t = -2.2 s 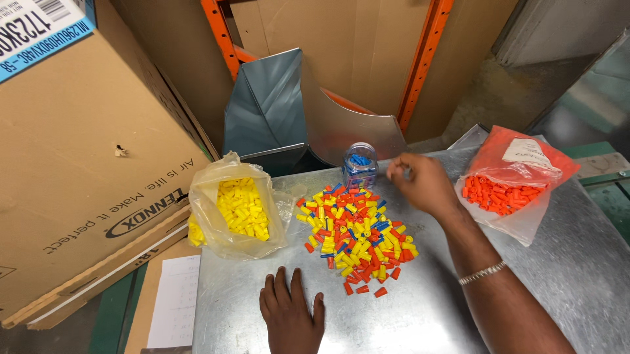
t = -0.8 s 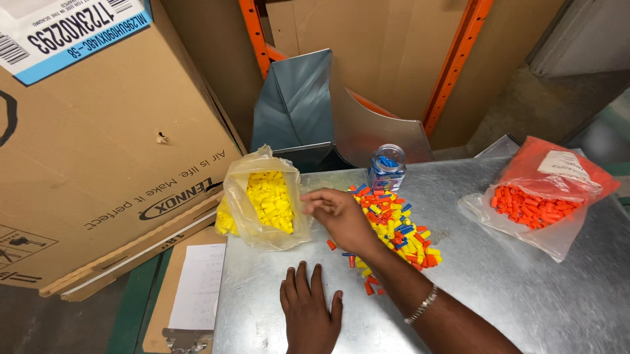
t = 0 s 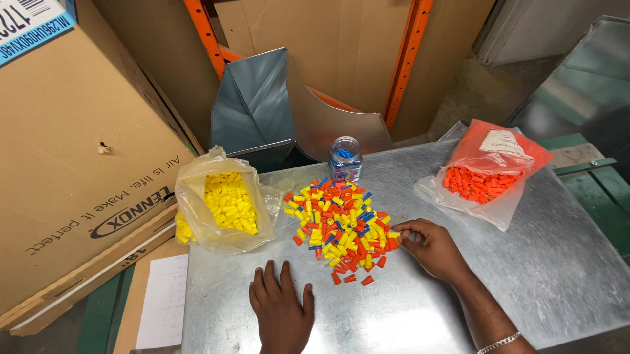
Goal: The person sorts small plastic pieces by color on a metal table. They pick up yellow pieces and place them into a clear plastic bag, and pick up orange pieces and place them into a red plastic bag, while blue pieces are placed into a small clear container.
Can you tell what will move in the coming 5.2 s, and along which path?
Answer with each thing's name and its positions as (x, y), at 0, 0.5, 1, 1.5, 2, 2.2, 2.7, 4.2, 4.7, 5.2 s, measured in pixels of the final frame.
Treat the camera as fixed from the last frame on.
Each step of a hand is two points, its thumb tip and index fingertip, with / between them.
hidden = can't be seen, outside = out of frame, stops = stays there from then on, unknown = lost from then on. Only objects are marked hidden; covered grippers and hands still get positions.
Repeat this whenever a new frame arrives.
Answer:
yellow wire connector: (394, 234) (373, 216) hidden hidden hidden hidden hidden hidden hidden hidden
orange wire connector: hidden hidden hidden hidden hidden hidden hidden (356, 183) (347, 185) (404, 196)
right hand: (399, 240)/(392, 228) (380, 221)/(376, 215) (280, 217)/(274, 205) (396, 218)/(387, 213) (390, 224)/(381, 212) (394, 225)/(380, 207) (366, 218)/(372, 210) (356, 143)/(356, 137) (348, 192)/(345, 184) (409, 200)/(403, 196)

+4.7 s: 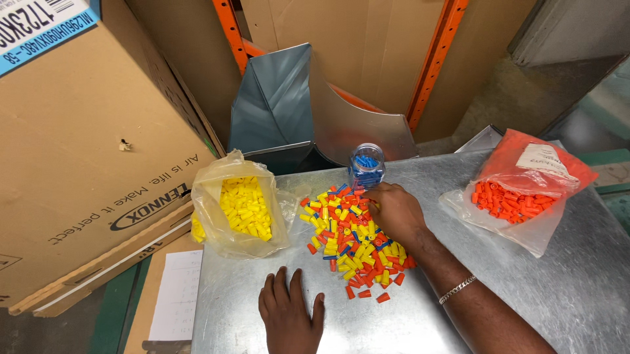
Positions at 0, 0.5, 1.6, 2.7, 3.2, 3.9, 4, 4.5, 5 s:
orange wire connector: (366, 198) (427, 214) hidden hidden hidden hidden hidden hidden hidden
orange wire connector: (409, 233) (409, 233) (409, 228) (512, 195) hidden hidden hidden hidden hidden
yellow wire connector: hidden hidden hidden (407, 233) (407, 233) (319, 236) (285, 238) hidden hidden
right hand: (367, 204)/(364, 195) (432, 217)/(426, 212) (412, 236)/(404, 227) (511, 204)/(512, 199) (420, 233)/(415, 220) (325, 237)/(321, 229) (288, 246)/(286, 239) (368, 208)/(362, 205) (387, 225)/(386, 220)

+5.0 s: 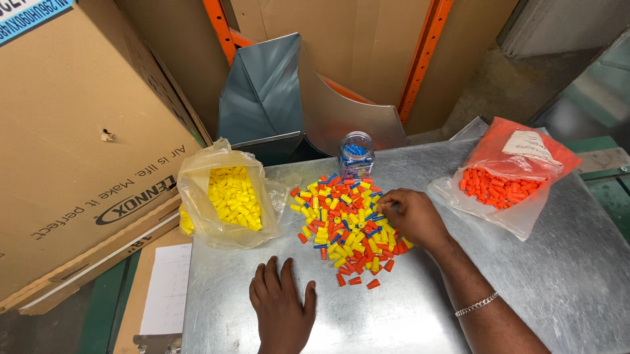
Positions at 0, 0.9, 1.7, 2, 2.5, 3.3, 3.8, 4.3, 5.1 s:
orange wire connector: (294, 192) (294, 192) (294, 192) (294, 192) (294, 192) (294, 191) (387, 203) hidden hidden
right hand: (377, 210)/(377, 206) (318, 199)/(311, 195) (370, 195)/(368, 198) (360, 184)/(358, 187) (277, 209)/(258, 196) (289, 197)/(292, 187) (380, 211)/(381, 201) (501, 179)/(506, 174) (377, 190)/(374, 176)

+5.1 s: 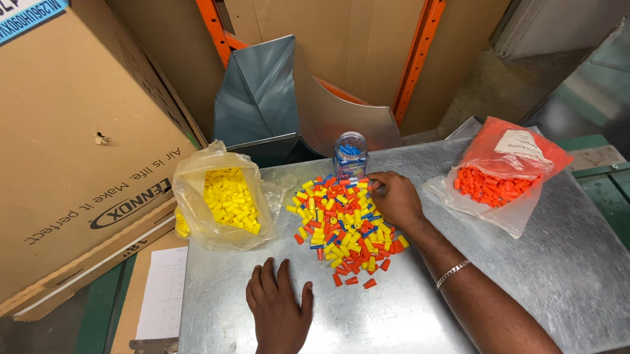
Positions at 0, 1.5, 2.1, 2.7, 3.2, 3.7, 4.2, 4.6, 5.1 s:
orange wire connector: (391, 219) (391, 219) (391, 219) (393, 220) (476, 195) hidden hidden hidden hidden
orange wire connector: hidden hidden hidden hidden hidden hidden (399, 223) (499, 177) hidden
right hand: (373, 191)/(370, 176) (381, 211)/(379, 211) (468, 188)/(463, 186) (395, 223)/(395, 215) (473, 199)/(474, 191) (431, 210)/(422, 212) (400, 227)/(392, 221) (493, 183)/(496, 178) (407, 238)/(400, 233)

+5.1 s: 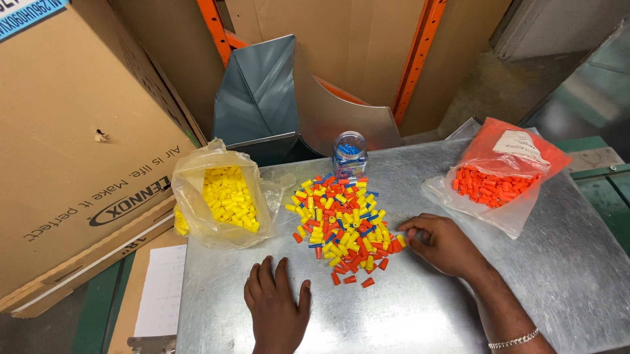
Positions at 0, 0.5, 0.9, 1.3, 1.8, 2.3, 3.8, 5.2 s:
yellow wire connector: (402, 240) (400, 225) (297, 227) hidden hidden hidden hidden hidden
orange wire connector: hidden hidden (409, 228) (409, 228) (413, 222) (492, 178) hidden hidden
orange wire connector: hidden (411, 242) (411, 242) (411, 242) (411, 242) (411, 242) (500, 171) hidden
right hand: (406, 236)/(399, 231) (402, 236)/(394, 222) (302, 233)/(293, 219) (299, 216)/(291, 205) (421, 224)/(410, 215) (485, 182)/(482, 175) (490, 166)/(483, 165) (403, 228)/(393, 226)

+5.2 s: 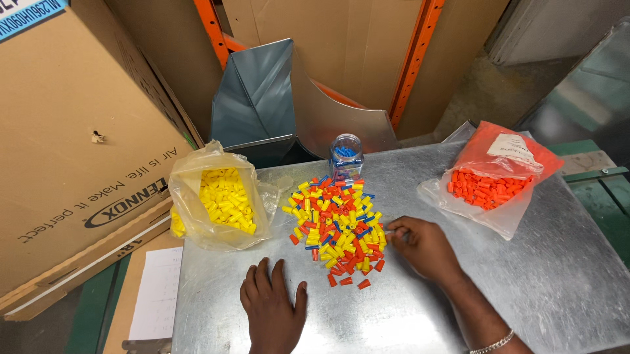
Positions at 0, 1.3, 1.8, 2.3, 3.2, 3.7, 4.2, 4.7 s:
orange wire connector: (397, 251) (397, 251) (403, 235) (432, 236) hidden hidden hidden hidden
yellow wire connector: hidden (389, 235) (389, 235) (389, 235) (383, 190) hidden hidden hidden
right hand: (399, 231)/(388, 228) (259, 223)/(255, 208) (401, 236)/(396, 229) (429, 237)/(426, 236) (383, 199)/(381, 188) (260, 228)/(254, 207) (366, 189)/(360, 185) (362, 192)/(358, 188)

